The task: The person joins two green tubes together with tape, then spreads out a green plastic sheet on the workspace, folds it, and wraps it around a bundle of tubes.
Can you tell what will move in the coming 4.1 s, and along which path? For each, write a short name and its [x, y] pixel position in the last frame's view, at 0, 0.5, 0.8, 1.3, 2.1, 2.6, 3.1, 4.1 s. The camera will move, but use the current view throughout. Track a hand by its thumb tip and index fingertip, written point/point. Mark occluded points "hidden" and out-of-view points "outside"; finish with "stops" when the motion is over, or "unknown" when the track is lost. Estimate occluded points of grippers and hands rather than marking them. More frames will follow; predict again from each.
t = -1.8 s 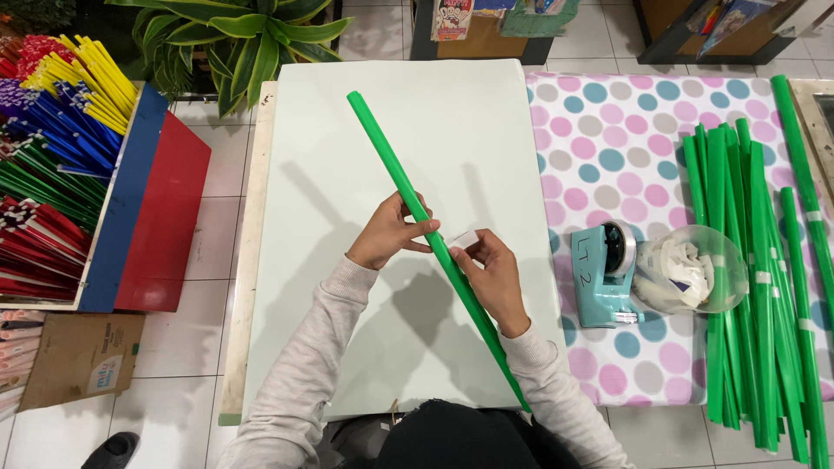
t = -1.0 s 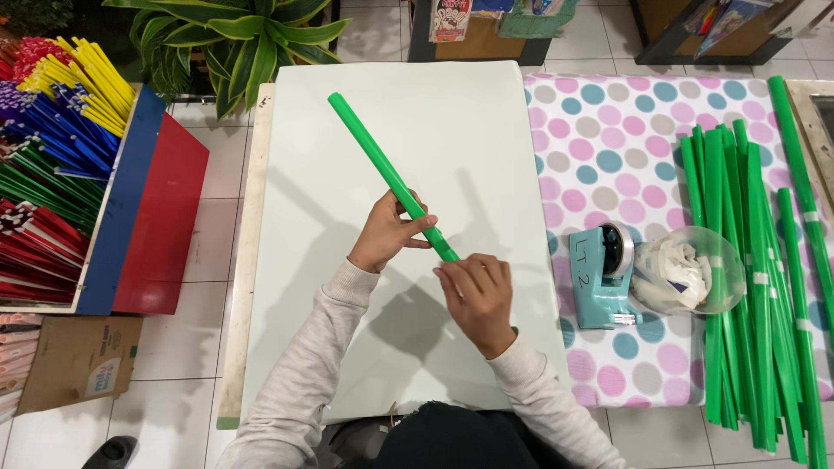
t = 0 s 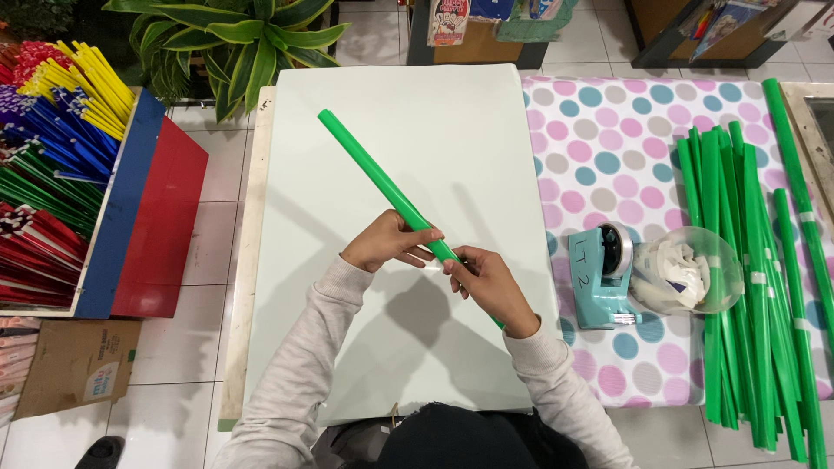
left hand: [444, 236]/[443, 235] [440, 233]/[440, 231] [440, 231]/[440, 229] [444, 239]/[444, 237] [455, 243]/[449, 241] [455, 241]/[444, 239] [448, 244]/[441, 235] [459, 261]/[443, 246]
right hand: [450, 263]/[443, 263] [438, 274]/[464, 251] [448, 259]/[452, 261] [456, 254]/[460, 256] [462, 257]/[466, 258] [459, 256]/[460, 260] [455, 259]/[464, 249] [457, 265]/[463, 263]

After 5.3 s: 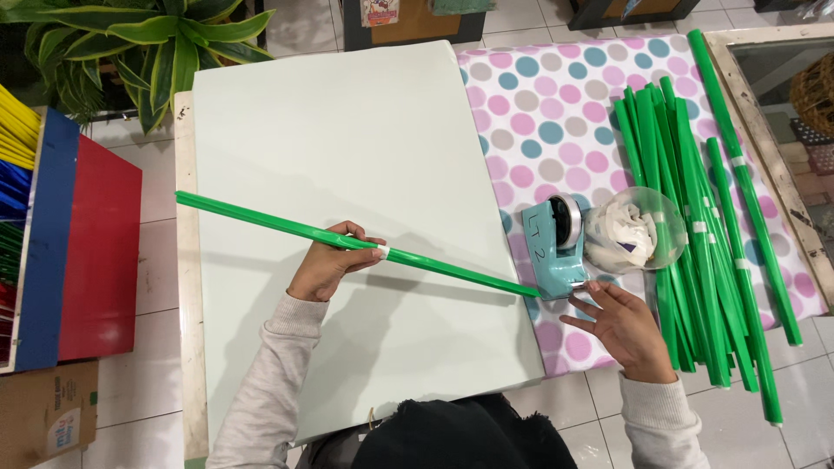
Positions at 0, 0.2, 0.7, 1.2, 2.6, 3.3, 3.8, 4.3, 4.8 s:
green plastic tubes with tape band: [380, 253] [380, 251] [386, 252] [399, 259] [404, 270] [404, 272] [400, 269] [425, 261] [742, 230]
left hand: [383, 254]/[365, 240] [383, 252]/[364, 238] [384, 251]/[365, 240] [402, 259]/[388, 242] [409, 281]/[400, 260] [408, 280]/[398, 262] [412, 280]/[401, 262] [402, 232]/[400, 221] [379, 232]/[379, 231]
right hand: [588, 284]/[580, 285] [594, 293]/[590, 297] [577, 311]/[575, 311] [457, 286]/[440, 256] [410, 279]/[403, 241] [407, 267]/[404, 279] [408, 276]/[400, 278] [460, 307]/[450, 300] [728, 292]/[748, 280]

